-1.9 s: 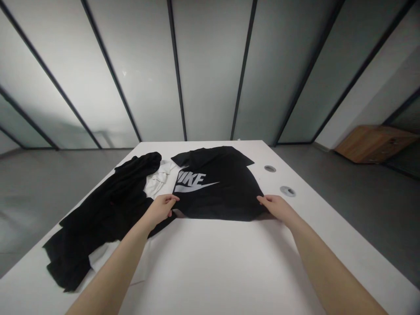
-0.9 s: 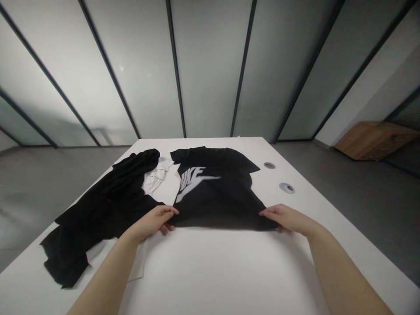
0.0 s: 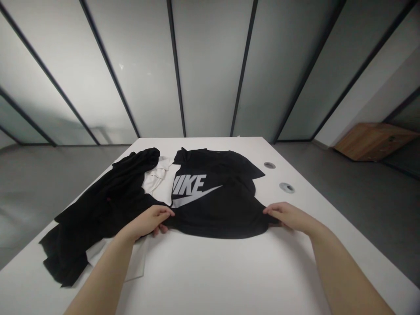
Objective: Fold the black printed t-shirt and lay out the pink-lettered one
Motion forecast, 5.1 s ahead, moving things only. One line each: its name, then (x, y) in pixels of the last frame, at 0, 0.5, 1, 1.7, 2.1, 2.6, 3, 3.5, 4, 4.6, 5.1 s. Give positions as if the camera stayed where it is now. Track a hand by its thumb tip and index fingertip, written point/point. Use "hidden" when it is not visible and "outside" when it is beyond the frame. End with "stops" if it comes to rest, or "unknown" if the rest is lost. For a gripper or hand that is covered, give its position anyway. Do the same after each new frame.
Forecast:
black Nike t-shirt: (217, 189) (218, 188) (220, 202) (223, 229) (222, 231) (222, 244) (223, 238) (227, 239) (230, 239) (227, 237) (217, 232)
left hand: (173, 209)/(172, 211) (167, 207)/(168, 208) (173, 220)/(169, 230) (202, 223)/(202, 220) (202, 225)/(198, 206) (218, 206)/(211, 200) (186, 189)/(179, 182) (190, 190)/(183, 181) (207, 196)/(200, 185) (205, 194)/(198, 183) (188, 189)/(185, 181)
right hand: (265, 205)/(264, 207) (273, 202)/(272, 205) (269, 204)/(276, 217) (236, 211)/(234, 207) (226, 215)/(229, 198) (222, 204)/(224, 196) (247, 188)/(250, 183) (276, 190)/(279, 190) (279, 184)/(287, 176) (234, 194)/(235, 185) (229, 188)/(236, 178)

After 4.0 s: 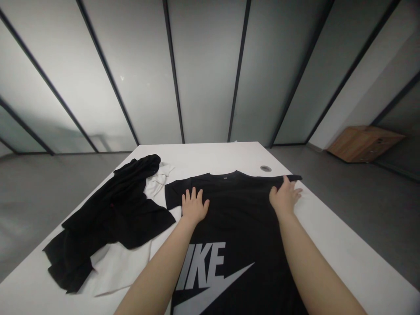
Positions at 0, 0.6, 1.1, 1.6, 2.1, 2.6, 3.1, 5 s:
black Nike t-shirt: (231, 242) (228, 240) (218, 236) (217, 233) (218, 239) (222, 255) (222, 252) (228, 235)
left hand: (207, 201)/(200, 190) (205, 199)/(198, 188) (189, 194)/(186, 186) (174, 195)/(172, 189) (197, 198)/(191, 188) (211, 207)/(204, 196) (189, 193)/(184, 186) unknown
right hand: (275, 187)/(282, 179) (233, 198)/(234, 189) (228, 192)/(234, 183) (228, 193)/(234, 183) (229, 198)/(234, 186) (223, 210)/(229, 198) (238, 191)/(240, 182) (205, 185)/(207, 181)

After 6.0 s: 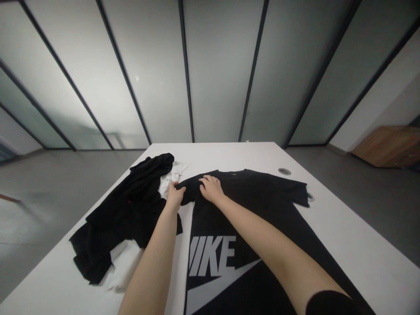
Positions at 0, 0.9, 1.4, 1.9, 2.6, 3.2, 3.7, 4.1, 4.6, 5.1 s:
black Nike t-shirt: (240, 236) (241, 239) (241, 240) (241, 240) (241, 241) (243, 240) (248, 244) (246, 241) stops
left hand: (185, 187)/(178, 182) (187, 181)/(186, 182) (197, 175)/(198, 168) (203, 202)/(205, 197) (199, 195)/(199, 186) (202, 195)/(203, 188) (206, 198)/(202, 198) (206, 199)/(203, 195) (205, 198)/(204, 195) (203, 196)/(204, 195)
right hand: (201, 186)/(199, 181) (188, 222)/(187, 205) (215, 187)/(213, 182) (217, 185)/(214, 179) (203, 205)/(207, 193) (208, 203)/(213, 191) (204, 189)/(199, 182) (204, 185)/(203, 176) (214, 192)/(217, 183) (227, 214)/(229, 199)

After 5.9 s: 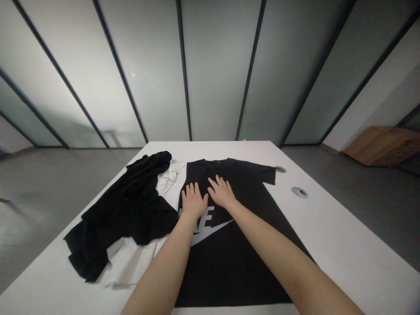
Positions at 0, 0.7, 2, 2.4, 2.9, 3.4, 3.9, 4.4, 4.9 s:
black Nike t-shirt: (226, 219) (228, 220) (235, 225) (237, 225) (235, 224) stops
left hand: (206, 193)/(196, 182) (208, 197)/(200, 186) (220, 199)/(219, 191) (200, 185)/(204, 181) (203, 186)/(209, 183) (204, 185)/(210, 184) (205, 185)/(210, 184) (206, 185)/(212, 185) (213, 185)/(216, 186)
right hand: (209, 188)/(209, 179) (251, 194)/(250, 186) (260, 197)/(257, 191) (300, 188)/(291, 186) (297, 189)/(286, 183) (278, 174)/(282, 176) (252, 183)/(253, 179) (246, 183)/(246, 184) (244, 178)/(241, 177)

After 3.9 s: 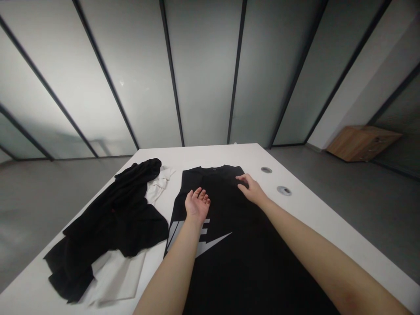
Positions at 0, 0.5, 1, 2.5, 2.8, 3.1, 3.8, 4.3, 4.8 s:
black Nike t-shirt: (223, 227) (223, 227) (223, 227) (227, 236) stops
left hand: (193, 190)/(199, 189) (195, 190)/(200, 190) (201, 190)/(204, 190) (227, 231)/(222, 213) stops
right hand: (239, 185)/(239, 181) (235, 186)/(234, 186) (232, 181)/(230, 180) (236, 185)/(244, 178) (240, 180)/(246, 178) (244, 181)/(249, 180) (239, 179)/(240, 177) (225, 191)/(236, 181) (228, 186)/(233, 179)

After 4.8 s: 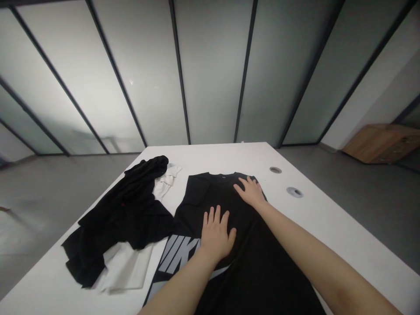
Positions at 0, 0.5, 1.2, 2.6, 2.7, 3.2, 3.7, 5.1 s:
black Nike t-shirt: (232, 234) (232, 233) (224, 223) (219, 197) (219, 197) (220, 204) (221, 205) (224, 209)
left hand: (234, 228)/(228, 211) (225, 219)/(220, 204) (204, 192)/(195, 184) (212, 198)/(204, 187) (211, 198)/(203, 188) (186, 203)/(185, 196) (178, 208)/(177, 200) (229, 299)/(224, 272)
right hand: (235, 185)/(240, 179) (237, 208)/(240, 196) (229, 191)/(231, 182) (226, 198)/(229, 186) (226, 198)/(228, 186) (250, 199)/(252, 189) (253, 201)/(254, 191) (247, 287)/(238, 273)

